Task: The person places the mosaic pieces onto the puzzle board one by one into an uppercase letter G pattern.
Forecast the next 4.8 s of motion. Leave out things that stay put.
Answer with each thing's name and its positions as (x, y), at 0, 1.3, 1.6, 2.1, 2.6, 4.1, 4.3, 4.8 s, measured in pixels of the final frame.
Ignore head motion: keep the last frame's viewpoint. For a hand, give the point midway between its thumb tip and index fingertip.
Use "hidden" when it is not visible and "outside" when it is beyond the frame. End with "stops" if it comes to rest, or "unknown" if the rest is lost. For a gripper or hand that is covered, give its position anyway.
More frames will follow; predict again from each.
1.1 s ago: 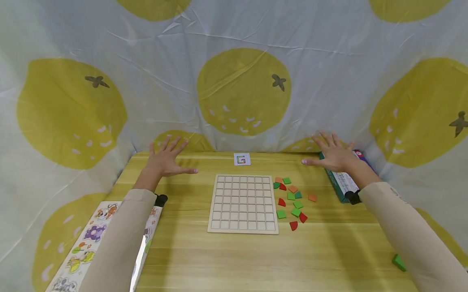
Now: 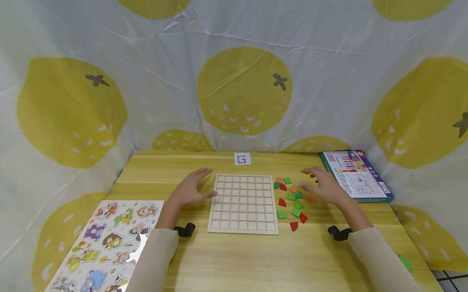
dark green quarter-circle tile: (298, 195) (298, 195) (299, 194) (298, 194) (282, 185) (230, 182) stops
left hand: (209, 182) (212, 200) (212, 198) (211, 195) (212, 195) (215, 192) stops
right hand: (297, 178) (298, 196) (297, 195) (295, 194) (279, 186) (226, 182) (227, 182) (232, 180)

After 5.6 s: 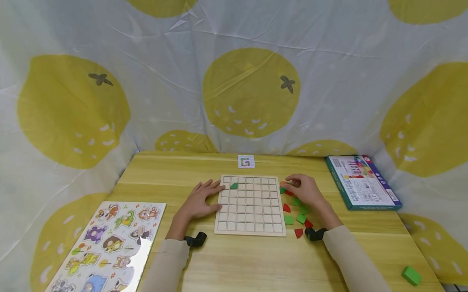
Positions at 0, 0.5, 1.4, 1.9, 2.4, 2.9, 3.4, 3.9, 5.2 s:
light green square tile: (292, 184) (292, 184) (291, 183) (284, 183) (265, 184) (248, 186) (243, 186) stops
right hand: (280, 184) (288, 185) (289, 185) (281, 185) (262, 185) (246, 187) (239, 187) (238, 187) (280, 191)

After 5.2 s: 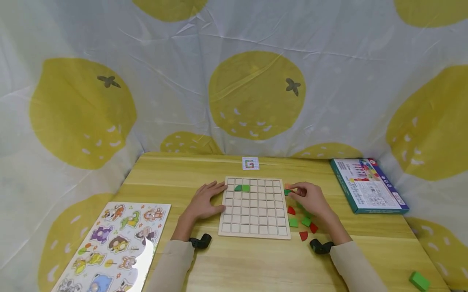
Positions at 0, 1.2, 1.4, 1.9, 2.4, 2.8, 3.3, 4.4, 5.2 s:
orange square tile: hidden (322, 206) (322, 206) (317, 202) (299, 193) (277, 190) (260, 188) (254, 188) (254, 188)
right hand: (285, 193) (319, 206) (319, 207) (314, 203) (295, 196) (274, 191) (256, 189) (248, 188) (252, 188)

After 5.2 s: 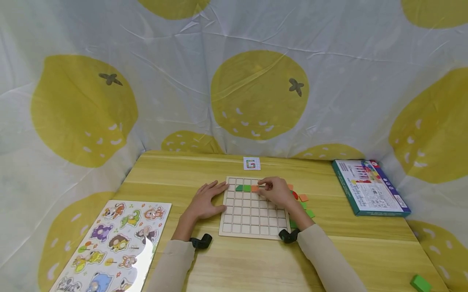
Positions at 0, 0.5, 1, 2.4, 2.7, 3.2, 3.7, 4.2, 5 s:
dark green quarter-circle tile: (289, 193) (289, 193) (289, 193) (292, 195) (293, 195) (289, 192) (276, 188) (264, 188) (262, 189)
right hand: (253, 188) (270, 190) (285, 194) (288, 197) (289, 198) (284, 193) (270, 190) (259, 190) (257, 189)

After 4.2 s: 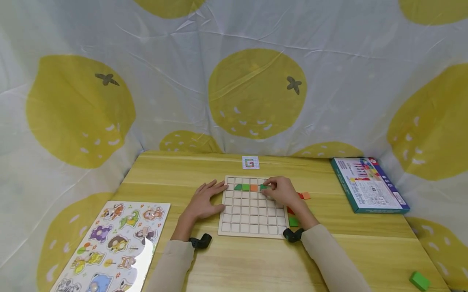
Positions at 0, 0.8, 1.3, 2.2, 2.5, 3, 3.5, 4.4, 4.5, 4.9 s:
light green square tile: hidden hidden hidden hidden (301, 204) (301, 204) (301, 203) (297, 200) (295, 197) (284, 192)
right hand: (258, 189) (256, 189) (256, 189) (281, 194) (292, 198) (301, 205) (299, 205) (295, 203) (293, 201) (281, 196)

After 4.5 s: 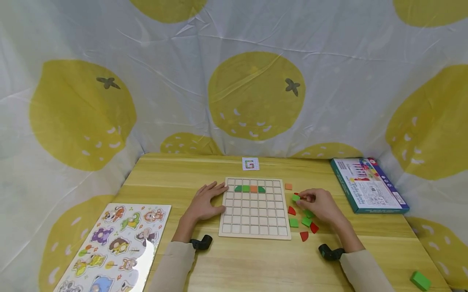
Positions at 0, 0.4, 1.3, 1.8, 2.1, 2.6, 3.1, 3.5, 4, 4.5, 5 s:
light green square tile: (295, 198) (284, 193) (254, 195) (242, 195) (239, 195) stops
right hand: (293, 202) (281, 196) (250, 196) (238, 196) (235, 196) (234, 195) (234, 195) (244, 194) (273, 195) (297, 195) (306, 197)

